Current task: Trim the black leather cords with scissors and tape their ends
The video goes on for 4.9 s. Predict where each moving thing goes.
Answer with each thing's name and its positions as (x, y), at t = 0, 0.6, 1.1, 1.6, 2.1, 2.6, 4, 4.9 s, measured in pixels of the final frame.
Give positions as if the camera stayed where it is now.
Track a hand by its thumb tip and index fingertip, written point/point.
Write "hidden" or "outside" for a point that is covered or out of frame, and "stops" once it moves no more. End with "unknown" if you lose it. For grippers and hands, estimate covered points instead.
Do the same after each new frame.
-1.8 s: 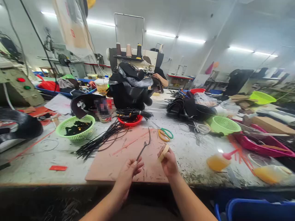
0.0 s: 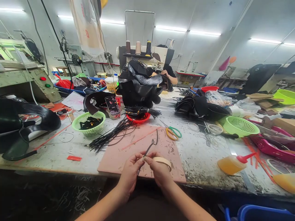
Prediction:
roll of beige masking tape: (162, 163) (162, 162) (162, 163) (164, 162) (165, 165) (166, 166) hidden (196, 147)
scissors with yellow and green handles: (171, 131) (171, 131) (171, 131) (171, 131) (171, 131) (171, 131) (171, 131) (142, 160)
long black leather cord: (145, 157) (145, 156) (144, 156) (147, 158) (147, 159) (148, 160) (141, 152) (117, 149)
left hand: (145, 158)/(143, 160) (144, 157)/(143, 160) (144, 159)/(145, 160) (146, 157)/(144, 163) (148, 159)/(144, 163) (149, 161)/(145, 164) (142, 154)/(140, 159) (122, 145)/(122, 148)
right hand: (146, 158)/(149, 158) (146, 158)/(150, 158) (144, 158)/(145, 155) (146, 160)/(146, 160) (148, 159)/(148, 162) (148, 159)/(149, 162) (188, 141)/(194, 147) (141, 169)/(138, 161)

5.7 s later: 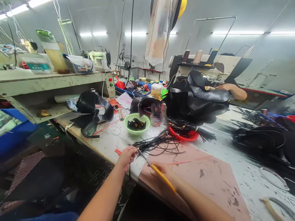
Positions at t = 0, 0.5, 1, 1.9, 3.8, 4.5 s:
roll of beige masking tape: (279, 210) (279, 210) (279, 210) (279, 210) hidden (228, 201)
scissors with yellow and green handles: (154, 168) (176, 167) (246, 153) (222, 147) (288, 216) (288, 216)
long black leather cord: (130, 166) (157, 167) (186, 162) (184, 157) (205, 172) (213, 187)
left hand: (137, 149)/(136, 151) (158, 169)/(155, 166) (164, 170)/(161, 170) (164, 160)/(163, 163) (203, 177)/(196, 174) (218, 193)/(212, 189)
right hand: (148, 172)/(147, 168) (162, 171)/(164, 157) (225, 153)/(226, 144) (217, 152)/(215, 143) (275, 181)/(274, 187) (216, 189)/(213, 181)

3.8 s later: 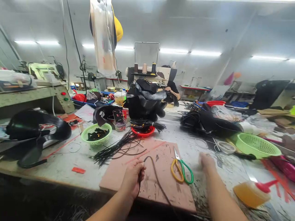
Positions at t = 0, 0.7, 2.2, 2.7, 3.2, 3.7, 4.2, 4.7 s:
roll of beige masking tape: hidden (169, 176) (171, 178) (172, 178) (171, 177) (174, 179) stops
long black leather cord: (148, 160) (152, 168) (153, 169) (153, 169) (153, 170) (155, 170) (156, 172) (158, 171)
left hand: (146, 165)/(143, 164) (153, 172)/(151, 171) (153, 172)/(151, 171) (154, 172)/(151, 171) (154, 173)/(152, 173) (155, 171)/(152, 174) (156, 173)/(151, 175) (158, 175)/(157, 179)
right hand: (196, 149)/(197, 154) (155, 170)/(152, 165) (155, 174)/(159, 171) (155, 173)/(160, 165) (154, 173)/(158, 168) (154, 171)/(156, 174) (156, 175)/(154, 174) (158, 174)/(156, 174)

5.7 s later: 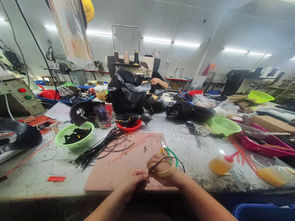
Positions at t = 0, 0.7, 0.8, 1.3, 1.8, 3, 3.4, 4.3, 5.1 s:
roll of beige masking tape: (166, 168) (188, 157) stops
scissors with yellow and green handles: (167, 152) (165, 153) (166, 153) (152, 171) (108, 180) (104, 168) (122, 168) (169, 136) (154, 131)
long black leather cord: (149, 171) (138, 160) (137, 161) (122, 156) (92, 164) (102, 178) (121, 175) (126, 156) (131, 150)
left hand: (149, 176)/(147, 182) (139, 162)/(139, 164) (138, 161)/(139, 164) (121, 158)/(122, 162) (93, 162)/(94, 166) (103, 178)/(101, 181) (123, 177)/(121, 181) (88, 169)/(88, 168) (113, 163)/(112, 166)
right hand: (151, 173)/(150, 175) (170, 154)/(172, 150) (167, 157)/(168, 150) (150, 177)/(147, 163) (110, 186)/(109, 181) (106, 176)/(100, 162) (124, 177)/(116, 162) (166, 136)/(166, 127) (155, 133)/(153, 126)

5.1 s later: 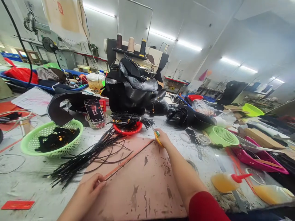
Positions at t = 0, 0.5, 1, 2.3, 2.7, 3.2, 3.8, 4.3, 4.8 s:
roll of beige masking tape: (193, 167) (193, 167) (193, 167) (182, 172) (162, 195) (179, 191) (172, 207) (174, 207) (172, 206)
scissors with yellow and green handles: (157, 138) (160, 139) (159, 140) (172, 155) stops
long black leather cord: (129, 160) (132, 160) (133, 160) (134, 182) (146, 195) (130, 192) (144, 197) (146, 197) (147, 196)
left hand: (106, 181)/(105, 184) (102, 185)/(104, 187) (103, 184)/(107, 189) (135, 187)/(133, 188) (148, 202)/(147, 204) (132, 193)/(130, 193) (147, 204)/(144, 204) (147, 202)/(143, 199) (148, 203)/(145, 201)
right hand: (157, 139)/(154, 130) (158, 140)/(156, 133) (158, 141)/(157, 134) (176, 168)/(179, 170) (148, 196)/(149, 199) (164, 186)/(158, 178) (152, 202)/(144, 195) (153, 203)/(154, 198) (150, 200)/(152, 195)

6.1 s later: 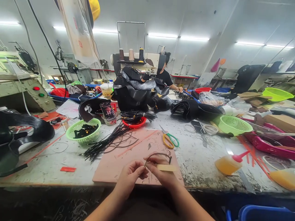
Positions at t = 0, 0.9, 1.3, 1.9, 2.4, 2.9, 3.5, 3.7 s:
roll of beige masking tape: (166, 168) (166, 168) (169, 169) hidden hidden (192, 162) stops
scissors with yellow and green handles: (169, 139) (169, 139) (169, 139) (169, 139) (172, 141) (141, 176) (101, 171) (100, 170)
long black leather cord: (146, 163) (146, 164) (149, 166) (136, 157) (130, 158) (121, 160) (78, 180) (77, 175)
left hand: (146, 166)/(145, 170) (147, 166)/(145, 174) (146, 169)/(144, 175) (135, 158)/(136, 162) (130, 160)/(131, 164) (120, 159)/(122, 163) (84, 162)/(85, 165) (83, 164)/(85, 168)
right hand: (147, 164)/(147, 165) (147, 165)/(148, 168) (154, 162)/(152, 165) (183, 140)/(186, 142) (172, 145)/(170, 133) (139, 183)/(136, 174) (99, 177)/(100, 175) (98, 174)/(101, 173)

